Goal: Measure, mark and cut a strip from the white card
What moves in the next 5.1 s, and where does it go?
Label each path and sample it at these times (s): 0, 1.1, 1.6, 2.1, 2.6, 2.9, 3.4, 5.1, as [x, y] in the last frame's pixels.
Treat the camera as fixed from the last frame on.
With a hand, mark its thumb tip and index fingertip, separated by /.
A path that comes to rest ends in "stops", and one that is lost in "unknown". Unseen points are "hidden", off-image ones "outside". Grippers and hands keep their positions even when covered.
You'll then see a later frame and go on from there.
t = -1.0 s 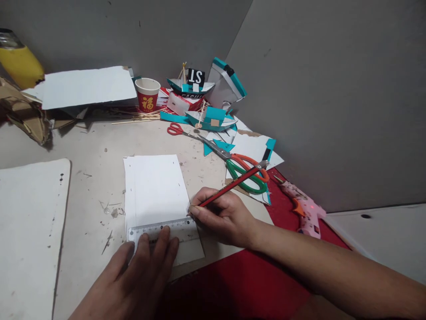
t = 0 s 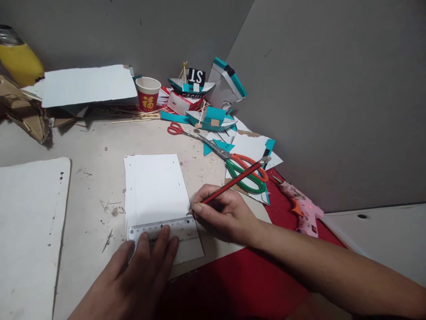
clear plastic ruler: [162, 231] [159, 237] [157, 238] [155, 239] [155, 238] [155, 239] [156, 239] [214, 210]
red and black pencil: [229, 185] [165, 189] [165, 191] [165, 192] [167, 192] [167, 192] [167, 193] [323, 268]
left hand: [158, 279]/[174, 248] [166, 280]/[174, 244] [165, 283]/[173, 244] [166, 282]/[173, 242] [166, 285]/[173, 244] [166, 283]/[173, 244] [169, 284]/[174, 243] unknown
right hand: [192, 206]/[195, 211] [133, 225]/[138, 226] [132, 226]/[136, 229] [133, 227]/[135, 231] [134, 226]/[135, 231] [134, 226]/[135, 229] [133, 227]/[135, 232] [273, 230]/[249, 217]

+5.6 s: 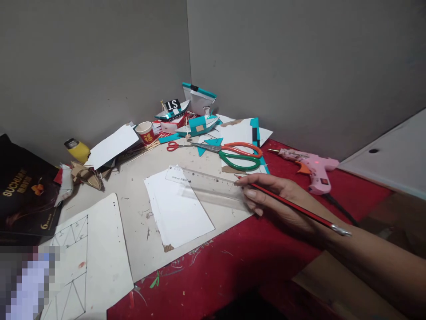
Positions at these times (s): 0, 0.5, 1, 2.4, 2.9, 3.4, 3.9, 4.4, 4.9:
white rectangular card: [178, 208] [178, 208] [184, 209] [195, 215] [194, 216] [194, 216] [194, 216] [193, 223] [195, 226]
clear plastic ruler: [207, 185] [214, 172] [226, 164] [187, 198] [186, 195] [186, 196] [187, 198] [186, 205] [194, 211]
red and black pencil: [292, 205] [315, 199] [314, 200] [236, 207] [237, 211] [238, 210] [233, 207] [230, 215] [230, 198]
right hand: [243, 189]/[235, 186] [251, 182]/[247, 177] [259, 175]/[254, 170] [219, 196]/[210, 185] [222, 199]/[213, 188] [224, 202]/[216, 186] [221, 208]/[208, 184] [227, 240]/[212, 192] [244, 231]/[220, 203]

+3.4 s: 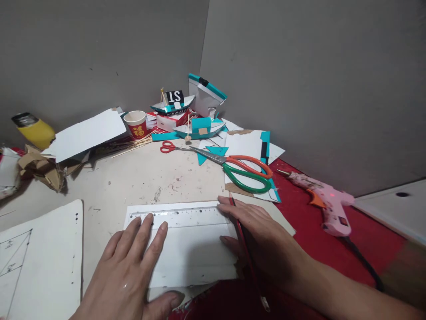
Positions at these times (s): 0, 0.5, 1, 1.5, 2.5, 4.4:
white rectangular card: [184, 245] [184, 245] [183, 256] [185, 258] [198, 259] [201, 263]
clear plastic ruler: [178, 218] [179, 220] [178, 232] [186, 239] [196, 242] [198, 232]
red and black pencil: [247, 251] [237, 241] [240, 260] [236, 230] hidden [269, 257]
left hand: [174, 293]/[171, 227] [171, 296]/[168, 230] [174, 310]/[171, 240] [171, 306]/[177, 255] outside/[170, 247] outside/[174, 250]
right hand: [227, 232]/[219, 210] [220, 237]/[208, 205] [229, 293]/[218, 224] [250, 279]/[225, 238] [288, 297]/[266, 296] [245, 232]/[232, 216]

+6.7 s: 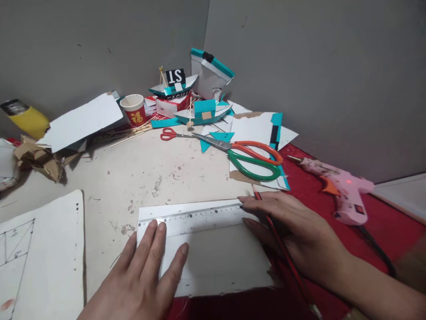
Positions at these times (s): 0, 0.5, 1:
clear plastic ruler: [196, 220] [186, 230] [187, 233]
red and black pencil: [283, 251] [279, 252] [273, 248]
right hand: [253, 219]/[243, 208] [248, 223]/[239, 213] [249, 228]/[236, 223]

